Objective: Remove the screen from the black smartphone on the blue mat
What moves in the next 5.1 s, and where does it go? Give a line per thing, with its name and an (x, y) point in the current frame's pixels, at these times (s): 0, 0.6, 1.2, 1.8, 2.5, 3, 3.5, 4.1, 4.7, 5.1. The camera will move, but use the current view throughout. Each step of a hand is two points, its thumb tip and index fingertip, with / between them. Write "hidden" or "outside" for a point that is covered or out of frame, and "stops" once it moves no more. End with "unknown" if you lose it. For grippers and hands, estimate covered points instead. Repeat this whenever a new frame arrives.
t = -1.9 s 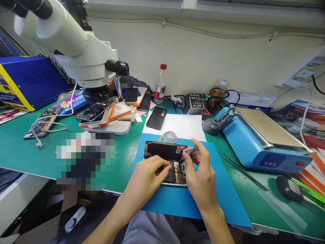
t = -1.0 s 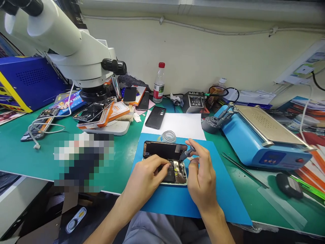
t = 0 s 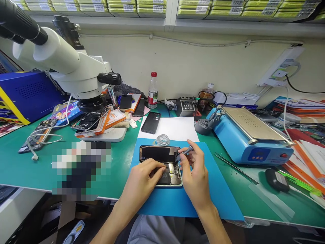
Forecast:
gray precision screwdriver: (183, 155) (179, 158) (226, 157) (228, 160) (229, 161) (196, 158) (190, 158) (199, 158) (236, 164) (231, 163)
left hand: (162, 167)/(166, 171) (163, 168)/(166, 171) (188, 172)/(185, 176) (194, 173)/(194, 177) (193, 166)/(194, 169) (170, 168)/(169, 167) (170, 169)/(171, 166) (170, 169)/(173, 168) (194, 185)/(197, 183) (189, 175)/(190, 178)
right hand: (183, 154)/(186, 141) (181, 161)/(185, 146) (230, 154)/(239, 146) (231, 157)/(242, 150) (233, 158)/(243, 151) (197, 159)/(201, 145) (189, 158)/(190, 145) (200, 157)/(205, 145) (240, 162)/(251, 155) (236, 161)/(247, 153)

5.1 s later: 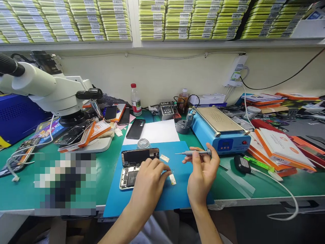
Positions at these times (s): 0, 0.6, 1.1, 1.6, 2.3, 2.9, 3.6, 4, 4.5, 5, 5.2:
gray precision screwdriver: (194, 153) (137, 149) (130, 151) (127, 156) (135, 152) (138, 151) (134, 155) (140, 152) (139, 152) (141, 152) (144, 152)
left hand: (166, 170)/(167, 173) (126, 166)/(129, 169) (126, 170)/(131, 169) (125, 169)/(130, 170) (132, 168)/(134, 169) (131, 170)/(135, 170) (128, 168)/(132, 169) (134, 166)/(138, 167) stops
right hand: (196, 150)/(206, 143) (141, 155)/(141, 140) (135, 157)/(134, 142) (137, 159)/(128, 143) (137, 157)/(138, 142) (141, 155)/(142, 140) (144, 158)/(137, 143) (142, 155)/(145, 141) (141, 154)/(143, 141) (143, 154)/(145, 141) (146, 153)/(151, 140)

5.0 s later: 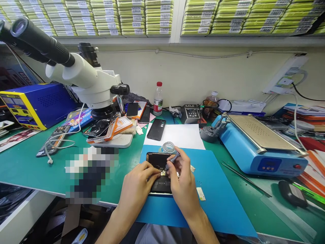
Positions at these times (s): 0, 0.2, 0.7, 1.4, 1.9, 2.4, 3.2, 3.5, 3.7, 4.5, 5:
gray precision screwdriver: (173, 161) (177, 161) (207, 164) (259, 181) (263, 183) (262, 184) (235, 172) (233, 175) (233, 179) stops
small yellow metal bracket: (163, 174) (163, 173) hidden hidden (220, 201) (220, 197) stops
left hand: (156, 172)/(160, 175) (157, 173)/(160, 174) (159, 171)/(160, 174) (226, 200)/(219, 201) (220, 192)/(214, 191) (210, 182)/(214, 189) (152, 173)/(153, 172) (157, 175)/(159, 175) (149, 164)/(148, 164) (150, 164)/(152, 163) (150, 164)/(152, 162)
right hand: (171, 161)/(174, 147) (176, 161)/(181, 147) (204, 163)/(218, 153) (266, 176)/(272, 170) (268, 178)/(273, 171) (267, 178)/(272, 171) (232, 169)/(228, 160) (229, 171)/(224, 163) (205, 176)/(202, 171) (170, 174)/(163, 177) (171, 171)/(165, 175)

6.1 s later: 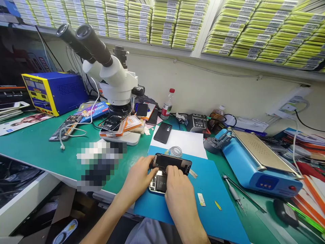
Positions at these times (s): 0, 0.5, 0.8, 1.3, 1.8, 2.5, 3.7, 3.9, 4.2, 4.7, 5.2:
black smartphone screen panel: (173, 163) (172, 164) (172, 164) (172, 164) (171, 165) (171, 165) (170, 166) (170, 168) (148, 153) (138, 160) (138, 162)
left hand: (155, 167)/(157, 163) (155, 166)/(156, 165) (155, 167)/(155, 166) (155, 167)/(155, 166) (155, 167)/(155, 167) (155, 167)/(155, 169) (155, 165)/(155, 169) (156, 165)/(155, 167) (136, 159)/(131, 158) (142, 172)/(128, 153) (135, 174)/(130, 157)
right hand: (176, 182)/(167, 175) (173, 179)/(166, 177) (171, 179)/(165, 177) (170, 180)/(164, 177) (190, 175)/(188, 174) (186, 177)/(179, 172) (235, 191)/(237, 192) (235, 187)/(235, 188) (233, 190)/(230, 189) (235, 192)/(229, 190) (232, 191)/(228, 190)

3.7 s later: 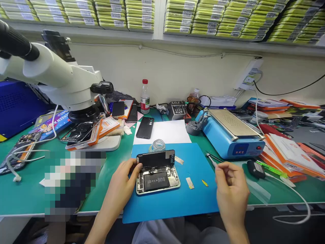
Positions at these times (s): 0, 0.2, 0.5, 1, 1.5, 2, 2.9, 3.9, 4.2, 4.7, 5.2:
black smartphone screen panel: (156, 159) (155, 161) (126, 154) (117, 164) stops
left hand: (139, 164)/(140, 168) (139, 164)/(139, 166) (112, 166)/(109, 166) (124, 176)/(107, 160) (119, 180)/(111, 164) (148, 188)/(151, 169) (156, 193)/(161, 172) (155, 190)/(156, 175) (156, 189)/(158, 172) (155, 184)/(155, 174) (153, 179)/(156, 174)
right hand: (215, 166)/(217, 165) (215, 161)/(216, 162) (215, 164)/(213, 163) (216, 166)/(212, 165) (213, 166)/(211, 165) (212, 166)/(210, 166) (215, 166)/(212, 167) (213, 167)/(211, 166) (212, 166)/(211, 166) (180, 182)/(174, 181) (163, 180)/(156, 181)

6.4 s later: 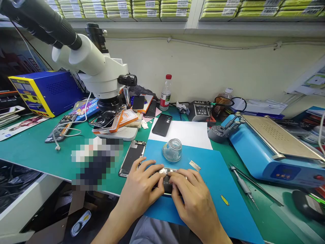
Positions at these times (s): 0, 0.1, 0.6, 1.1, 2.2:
left hand: (160, 175)/(166, 177) (161, 175)/(166, 177) (160, 176)/(165, 178) (160, 176)/(167, 177) (132, 171)/(127, 157)
right hand: (176, 181)/(168, 182) (175, 182)/(167, 182) (175, 184)/(163, 182) (182, 182)/(172, 185) (186, 179)/(178, 176)

